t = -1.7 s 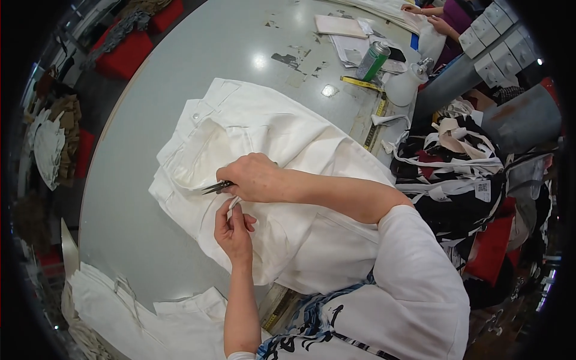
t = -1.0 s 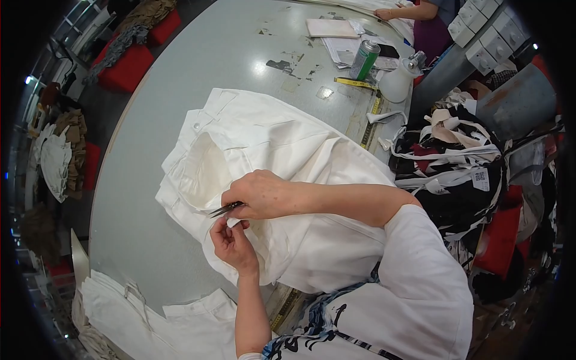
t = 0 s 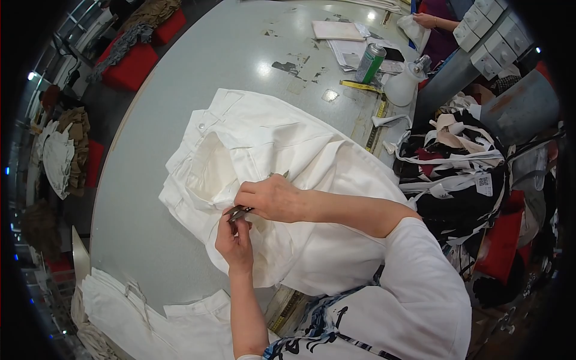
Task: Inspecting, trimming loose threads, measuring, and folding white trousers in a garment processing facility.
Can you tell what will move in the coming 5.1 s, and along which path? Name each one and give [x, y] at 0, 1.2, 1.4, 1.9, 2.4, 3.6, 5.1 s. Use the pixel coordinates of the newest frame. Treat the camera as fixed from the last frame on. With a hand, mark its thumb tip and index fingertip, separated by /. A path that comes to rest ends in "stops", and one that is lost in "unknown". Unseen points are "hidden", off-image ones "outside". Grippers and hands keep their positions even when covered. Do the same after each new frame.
black thread snips: [239, 212] [290, 219] [290, 217] [304, 223] [309, 181] [330, 177] [288, 264]
white buttoned trousers: [297, 229] [279, 205] [280, 205] [285, 208] [290, 208] [314, 226] [287, 233]
left hand: [241, 218]/[234, 209] [271, 238]/[271, 228] [273, 235]/[270, 227] [291, 230]/[289, 230] [306, 233]/[300, 223] [297, 194]/[294, 194] [207, 262]/[206, 255]
right hand: [248, 209]/[244, 202] [289, 220]/[282, 215] [291, 220]/[280, 215] [301, 219]/[294, 215] [299, 193]/[301, 183] [322, 188]/[320, 184] [290, 263]/[280, 256]

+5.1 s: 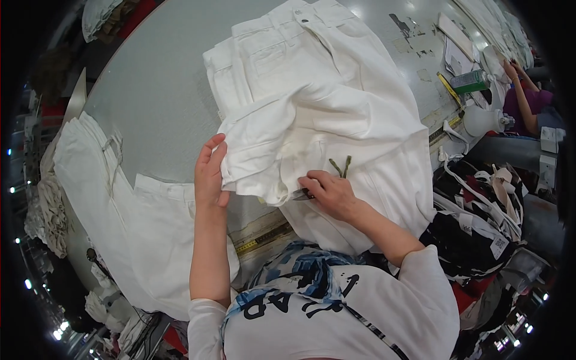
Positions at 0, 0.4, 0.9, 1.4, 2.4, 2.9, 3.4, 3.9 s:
black thread snips: [306, 193] [355, 84] [339, 44] [342, 48] [350, 60] [313, 195] hidden hidden
white buttoned trousers: [315, 162] [313, 164] [305, 164] [305, 164] [305, 164] [316, 166] [465, 295] hidden
white buttoned trousers: [315, 63] [315, 63] [315, 63] [327, 61] [307, 69] [314, 81] [257, 251] [211, 262]
left hand: [223, 144]/[225, 135] [256, 202]/[259, 196] [245, 137]/[245, 134] [316, 42]/[316, 38] [260, 81]/[244, 72] [270, 86]/[270, 91] [162, 240]/[159, 223] [123, 298]/[119, 289]
right hand: [307, 193]/[305, 180] [347, 82]/[353, 76] [332, 42]/[336, 43] [331, 45]/[334, 42] [333, 53]/[337, 52] [318, 190]/[308, 183] [479, 316]/[495, 311] unknown

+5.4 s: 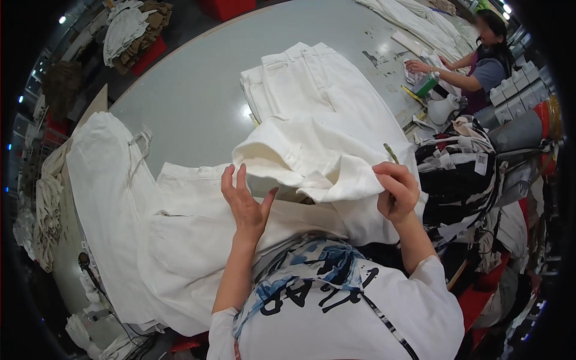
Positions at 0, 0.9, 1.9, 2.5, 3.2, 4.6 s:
black thread snips: hidden [369, 222] [436, 219] [441, 216] [450, 212] [422, 195]
white buttoned trousers: [328, 166] [338, 187] [356, 221] [435, 290] [352, 237] [340, 221]
left hand: [271, 191]/[246, 166] [282, 215]/[287, 206] [252, 195]/[264, 187] [360, 313]/[384, 309] [267, 198]/[264, 188] [251, 176]/[251, 164]
right hand: [381, 180]/[376, 175] [366, 220]/[374, 212] [426, 204]/[423, 196] unknown

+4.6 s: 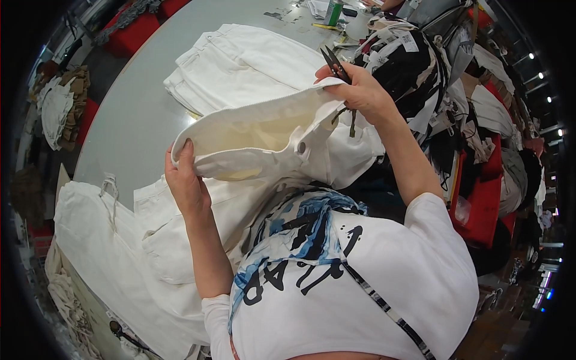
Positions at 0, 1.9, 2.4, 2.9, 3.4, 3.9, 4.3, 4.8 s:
black thread snips: [337, 68] hidden [222, 94] [200, 134] stops
white buttoned trousers: [288, 144] [249, 62] [260, 74] stops
white buttoned trousers: [225, 207] [225, 207] [225, 207] [225, 207] [220, 237] [261, 157] [253, 157] [248, 162]
folded white trousers: [153, 200] [153, 200] [153, 200] [153, 200] [153, 200] [153, 200] [153, 200] [179, 248]
left hand: [185, 140]/[185, 134] [175, 73]/[165, 74] [224, 221]/[211, 219] [203, 255]/[187, 257] [175, 258]/[171, 257] [154, 246]/[138, 255] [161, 266]/[150, 272] [150, 267]/[149, 272]
right hand: [323, 89]/[317, 77] outside [222, 96]/[219, 93] [202, 168]/[207, 152] [231, 190]/[240, 183] [308, 142]/[314, 145] [288, 129]/[295, 122] [270, 145]/[283, 141]

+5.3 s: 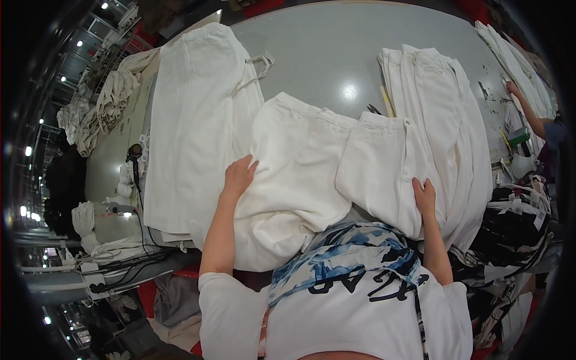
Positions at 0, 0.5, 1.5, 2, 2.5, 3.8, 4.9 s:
white buttoned trousers: [383, 171] [386, 173] [374, 191] [364, 188] [350, 207] [419, 254] [361, 199]
folded white trousers: [292, 171] [183, 155] [222, 171] stops
left hand: [253, 162]/[245, 157] [109, 138]/[98, 141] [277, 198]/[272, 197] [359, 163]/[353, 162] [342, 255]/[344, 257] [364, 222]/[371, 221] [315, 181]/[313, 167]
right hand: [415, 179]/[421, 186] [415, 178]/[420, 185] [401, 214]/[401, 207] [380, 227]/[385, 218] [374, 165]/[357, 165] [472, 286]/[468, 285] [385, 166]/[381, 149]

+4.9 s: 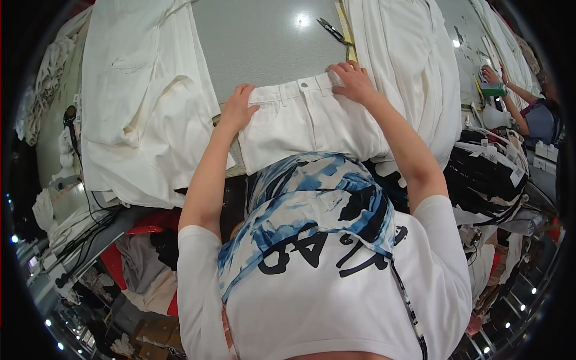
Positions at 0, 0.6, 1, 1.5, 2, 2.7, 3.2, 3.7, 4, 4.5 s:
white buttoned trousers: [311, 124] [310, 124] [303, 126] [291, 142] [283, 134] [272, 141] [274, 139] stops
left hand: [253, 101]/[250, 85] [257, 113]/[247, 108] [234, 95]/[235, 101] [234, 136]/[234, 142] [202, 125]/[209, 130] [222, 140]/[216, 143] [224, 132]/[218, 138] [222, 132]/[217, 139] [220, 132]/[214, 140] [217, 134]/[210, 142]
right hand: [338, 84]/[333, 65] [346, 83]/[349, 76] [339, 74]/[348, 73] [335, 104]/[343, 110] [360, 75]/[356, 85] [320, 112]/[330, 116] [326, 112]/[336, 118] [326, 112]/[335, 118] [326, 113]/[333, 119] [323, 114]/[331, 123]

